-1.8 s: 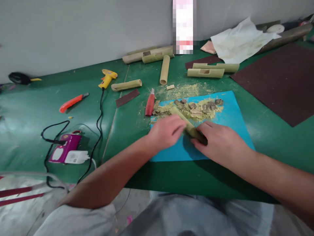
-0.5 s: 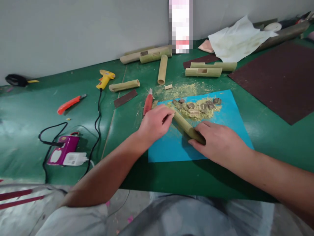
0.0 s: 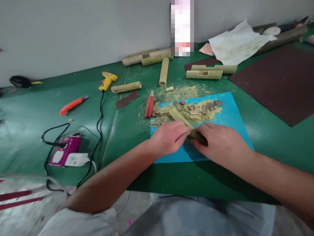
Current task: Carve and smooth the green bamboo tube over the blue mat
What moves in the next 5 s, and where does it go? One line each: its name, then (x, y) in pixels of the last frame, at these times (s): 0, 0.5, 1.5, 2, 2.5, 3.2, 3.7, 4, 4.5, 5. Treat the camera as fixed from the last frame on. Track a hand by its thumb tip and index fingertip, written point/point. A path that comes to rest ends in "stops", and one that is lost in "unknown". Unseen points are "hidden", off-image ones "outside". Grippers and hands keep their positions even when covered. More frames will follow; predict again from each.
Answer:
small dark piece of sandpaper: (181, 136) (172, 125) (179, 137) (171, 127) (165, 118) (172, 123) (169, 118) (168, 118) (176, 129) (170, 119)
left hand: (182, 124)/(184, 126) (179, 120)/(181, 123) (182, 124)/(184, 127) (183, 126)/(183, 131) (178, 120)/(180, 122) (182, 122)/(184, 124) (183, 121)/(183, 126) (183, 122)/(183, 127) (183, 123)/(185, 125) (179, 117)/(181, 118)

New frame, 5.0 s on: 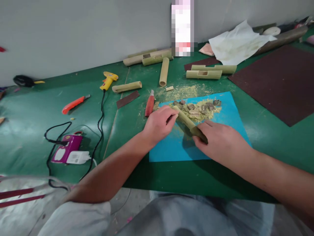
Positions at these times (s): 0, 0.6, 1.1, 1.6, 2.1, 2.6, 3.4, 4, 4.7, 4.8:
small dark piece of sandpaper: (169, 119) (170, 116) (176, 130) (173, 126) (170, 123) (167, 119) (167, 118) (166, 117) (170, 119) (170, 119)
left hand: (178, 117)/(181, 118) (182, 120)/(182, 124) (183, 121)/(184, 124) (182, 123)/(182, 126) (182, 123)/(183, 126) (174, 115)/(178, 115) (177, 118)/(178, 115) (173, 116)/(177, 112) (177, 117)/(180, 114) (176, 117)/(179, 115)

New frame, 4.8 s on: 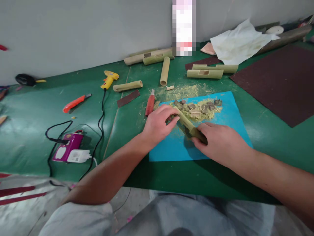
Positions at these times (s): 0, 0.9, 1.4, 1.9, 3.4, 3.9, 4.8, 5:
small dark piece of sandpaper: (170, 119) (169, 119) (168, 119) (168, 118) (166, 115) (167, 115) (178, 136) (175, 128)
left hand: (177, 116)/(179, 114) (176, 116)/(179, 115) (176, 115)/(179, 116) (177, 118)/(180, 119) (180, 118)/(180, 122) (180, 117)/(180, 122) (182, 121)/(181, 126) (181, 118)/(180, 123)

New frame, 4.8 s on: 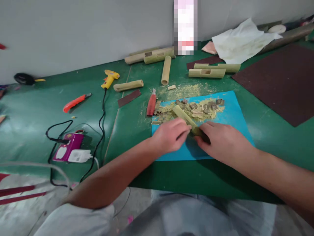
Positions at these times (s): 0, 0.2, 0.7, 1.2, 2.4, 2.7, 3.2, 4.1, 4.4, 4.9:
small dark piece of sandpaper: (181, 135) (177, 127) (180, 126) (171, 115) (174, 122) (169, 112) (170, 111) (176, 121) (174, 118) (172, 113)
left hand: (184, 120)/(183, 125) (183, 117)/(182, 122) (188, 122)/(187, 126) (185, 120)/(185, 124) (181, 115)/(181, 119) (182, 115)/(181, 119) (182, 114)/(182, 118) stops

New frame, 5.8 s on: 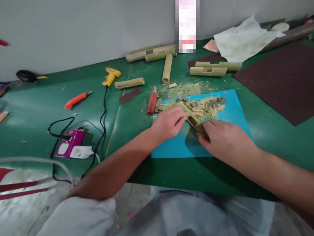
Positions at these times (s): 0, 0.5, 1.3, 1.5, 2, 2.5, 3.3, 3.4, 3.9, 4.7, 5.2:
small dark piece of sandpaper: (179, 121) (177, 119) (173, 110) (173, 111) (172, 110) (173, 113) (178, 124) (177, 119) (173, 117) (171, 112) (173, 113)

